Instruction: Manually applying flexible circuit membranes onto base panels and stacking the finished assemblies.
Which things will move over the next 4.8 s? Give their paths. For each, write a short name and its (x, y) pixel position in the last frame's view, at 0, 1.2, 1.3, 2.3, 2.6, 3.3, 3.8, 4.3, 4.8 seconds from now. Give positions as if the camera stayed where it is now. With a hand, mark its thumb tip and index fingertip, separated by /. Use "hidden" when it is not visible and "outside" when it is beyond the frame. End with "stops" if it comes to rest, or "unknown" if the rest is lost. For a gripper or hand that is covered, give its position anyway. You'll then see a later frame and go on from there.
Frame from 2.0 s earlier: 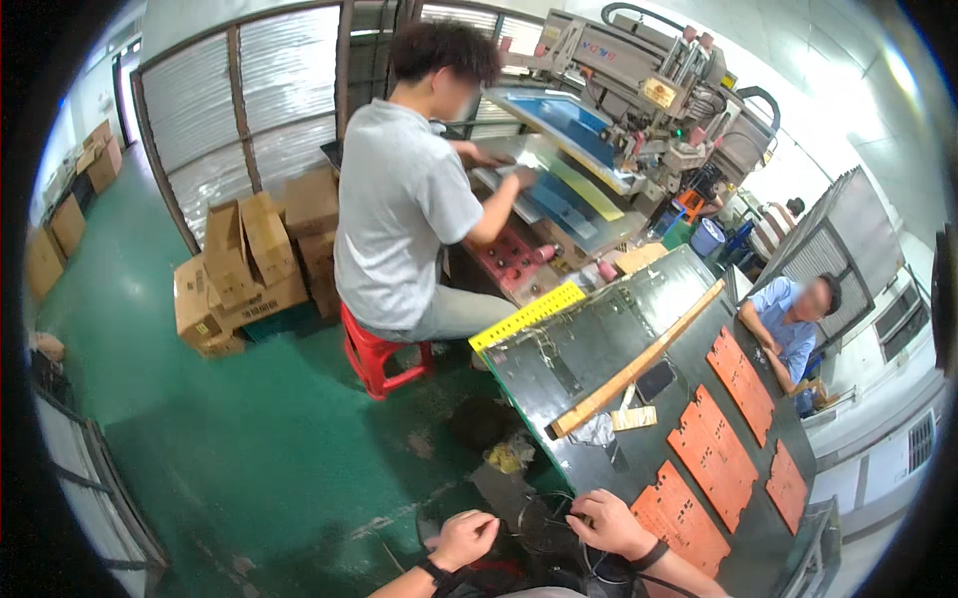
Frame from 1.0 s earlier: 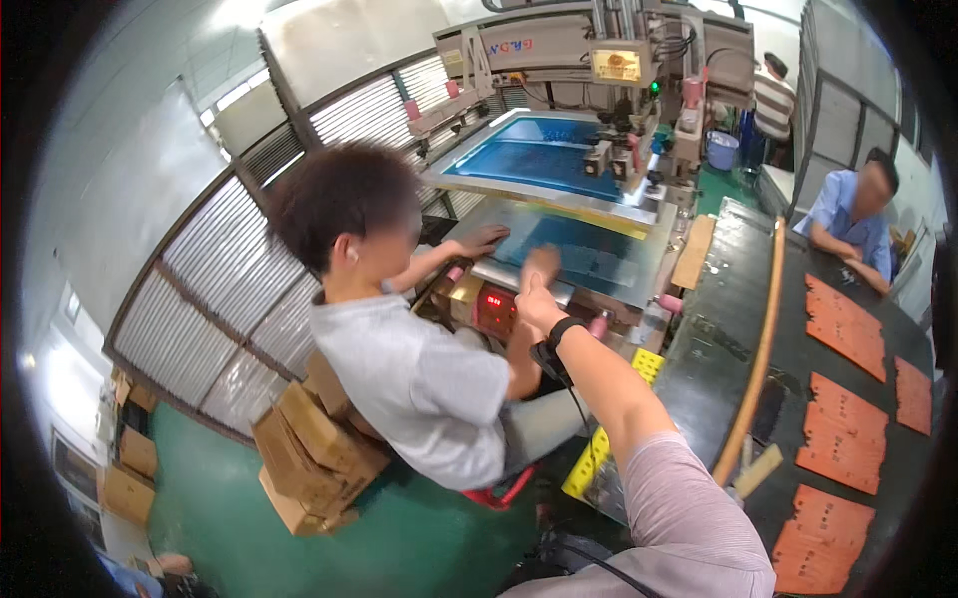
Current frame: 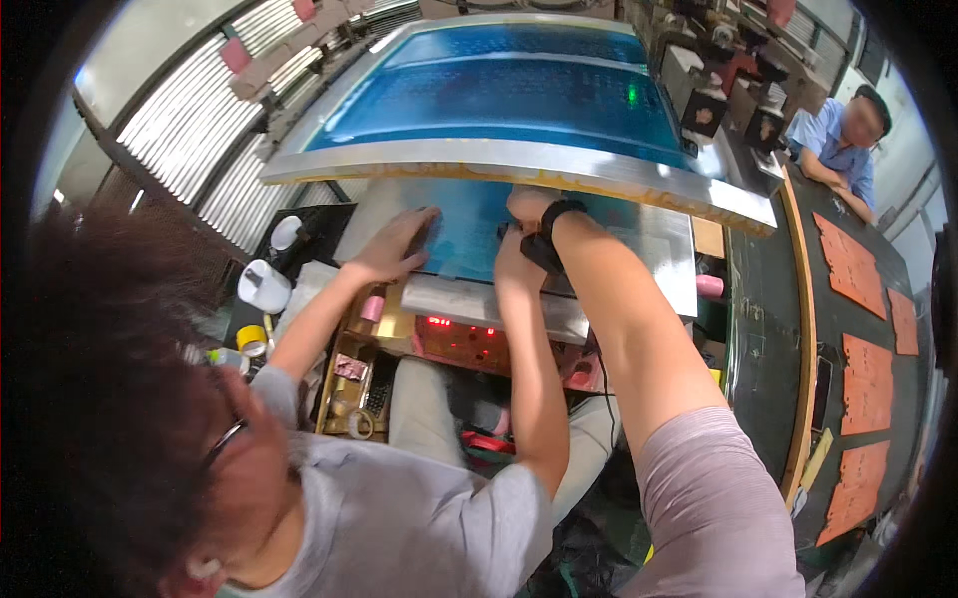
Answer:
left hand: (431, 313)/(432, 268) outside outside outside outside outside/(694, 589) outside/(704, 584) outside/(732, 587) (754, 593)/(742, 582)
right hand: (501, 194)/(503, 189) (638, 311)/(617, 308) (638, 380)/(623, 386) outside outside outside (751, 581)/(753, 568) (768, 558)/(762, 556) (768, 556)/(762, 555)

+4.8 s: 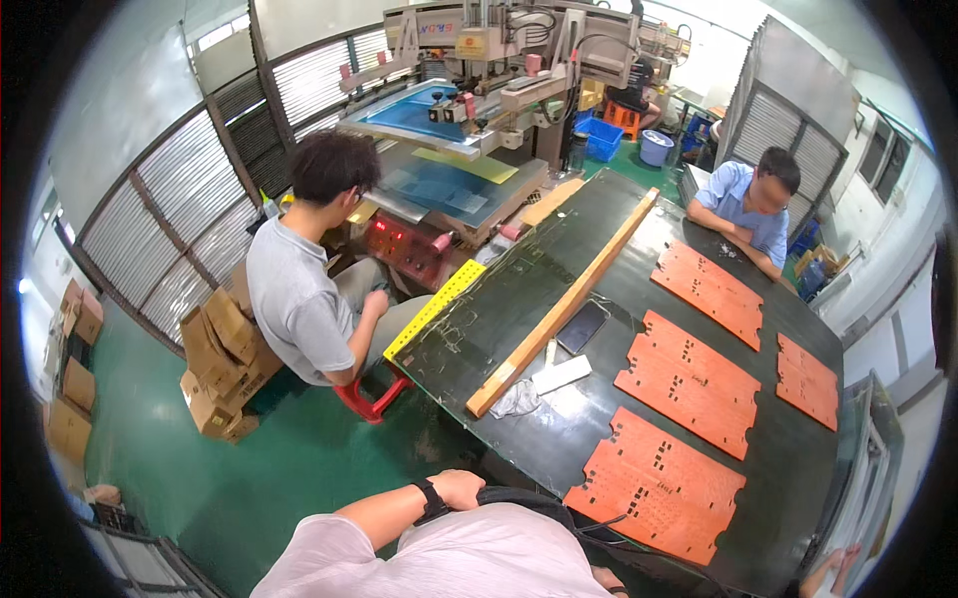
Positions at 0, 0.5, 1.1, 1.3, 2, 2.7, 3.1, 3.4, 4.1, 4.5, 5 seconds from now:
left hand: (478, 510)/(477, 496) (472, 492)/(474, 475) (442, 490)/(433, 483) (424, 490)/(422, 485) (382, 535)/(387, 541) (385, 515)/(393, 521) (377, 504)/(406, 478) (383, 503)/(418, 469) (391, 511)/(422, 467) (396, 510)/(426, 467) (397, 501)/(425, 469)
right hand: (571, 571)/(570, 572) (551, 565)/(553, 564) (559, 566)/(556, 566) (549, 565)/(552, 558) (559, 564)/(561, 567) (558, 560)/(561, 568) (546, 557)/(548, 566) unknown

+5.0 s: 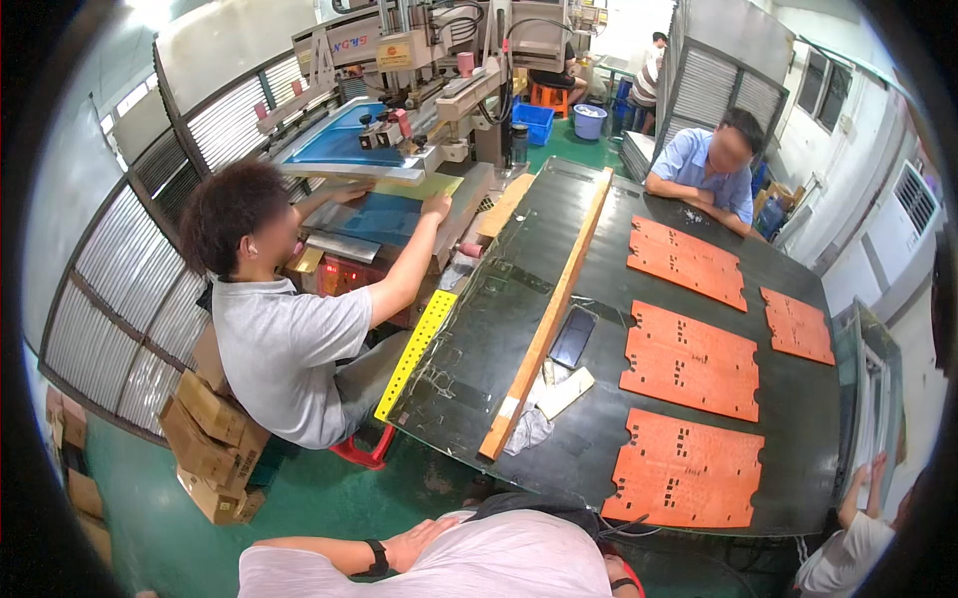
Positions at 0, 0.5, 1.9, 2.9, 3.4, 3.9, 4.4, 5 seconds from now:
right hand: (596, 553)/(592, 563) (589, 556)/(588, 561) (596, 556)/(594, 564) (681, 546)/(678, 551) (599, 554)/(597, 560) (596, 556)/(600, 559) (593, 553)/(591, 559) (590, 553)/(590, 556)

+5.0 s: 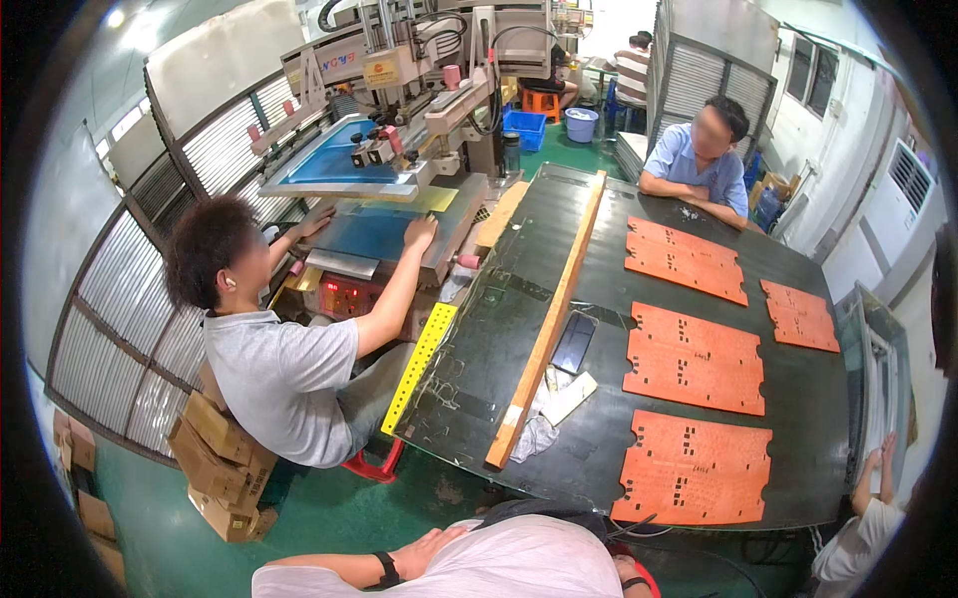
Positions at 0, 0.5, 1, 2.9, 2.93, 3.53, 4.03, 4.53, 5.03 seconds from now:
right hand: (603, 555)/(603, 558) (603, 558)/(606, 558) (611, 559)/(616, 560) (622, 542)/(619, 550) (622, 542)/(619, 549) (618, 551)/(617, 557) stops

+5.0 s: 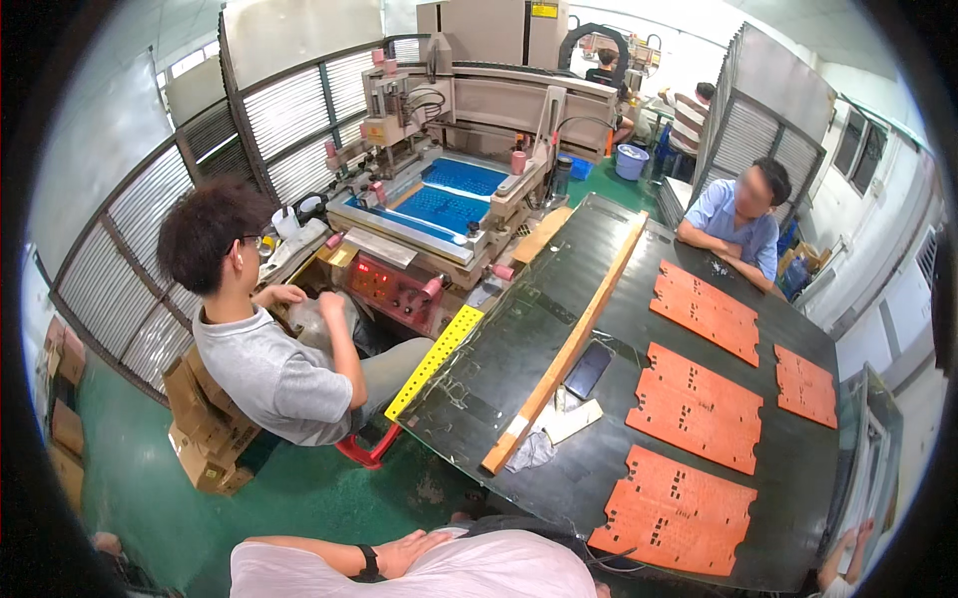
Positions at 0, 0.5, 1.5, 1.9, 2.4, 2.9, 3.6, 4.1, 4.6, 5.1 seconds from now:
left hand: (425, 574)/(448, 535) (425, 573)/(449, 534) (442, 596)/(458, 566) (437, 596)/(454, 572) (482, 526)/(504, 511) (577, 523)/(591, 493) (588, 512)/(583, 474) (585, 476)/(575, 449) (588, 486)/(580, 461) (573, 480)/(568, 462)
right hand: (582, 582)/(581, 586) (582, 579)/(580, 583) (594, 583)/(596, 578) (591, 591)/(590, 591) outside outside (753, 560)/(760, 552) outside outside outside

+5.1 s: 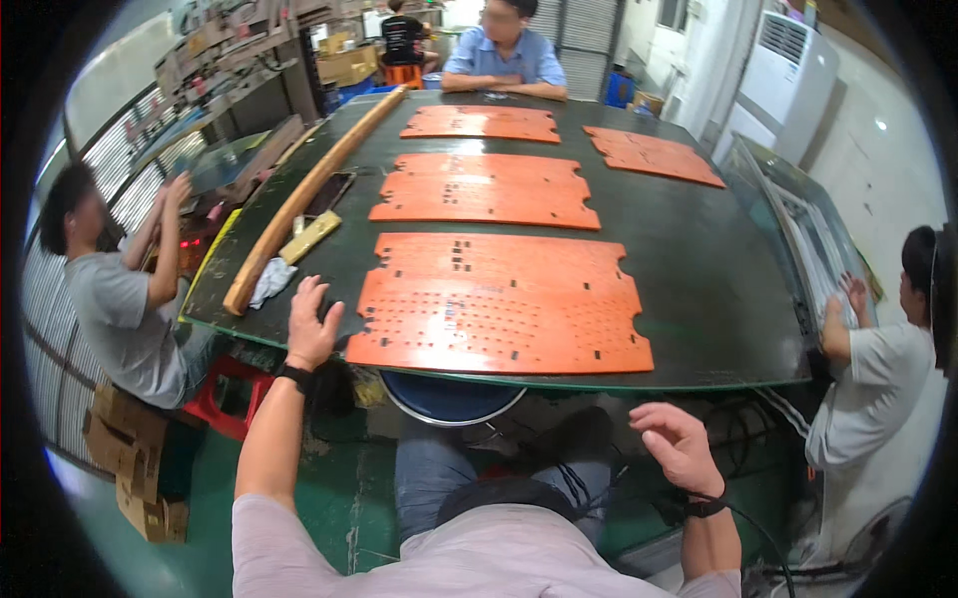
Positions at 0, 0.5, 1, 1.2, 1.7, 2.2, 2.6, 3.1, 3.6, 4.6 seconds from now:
translucent flexible circuit membrane: hidden hidden hidden (170, 257) (170, 257) (170, 257) (170, 257) (252, 273) (241, 272) (290, 109)
left hand: (338, 307)/(325, 287) (319, 293)/(316, 282) (343, 316)/(333, 304) (357, 316)/(339, 303) (367, 311)/(348, 301) (353, 318)/(339, 308) (291, 296)/(279, 293) (305, 285)/(283, 274) (291, 280)/(287, 275) (281, 15)/(284, 4)
right hand: (649, 432)/(643, 424) (673, 490)/(673, 491) (631, 558)/(625, 566) (641, 482)/(642, 484) (551, 469)/(560, 462) (725, 309)/(718, 314) (720, 331)/(710, 334) (692, 329)/(684, 334) (686, 331)/(680, 334) (639, 289)/(640, 288)

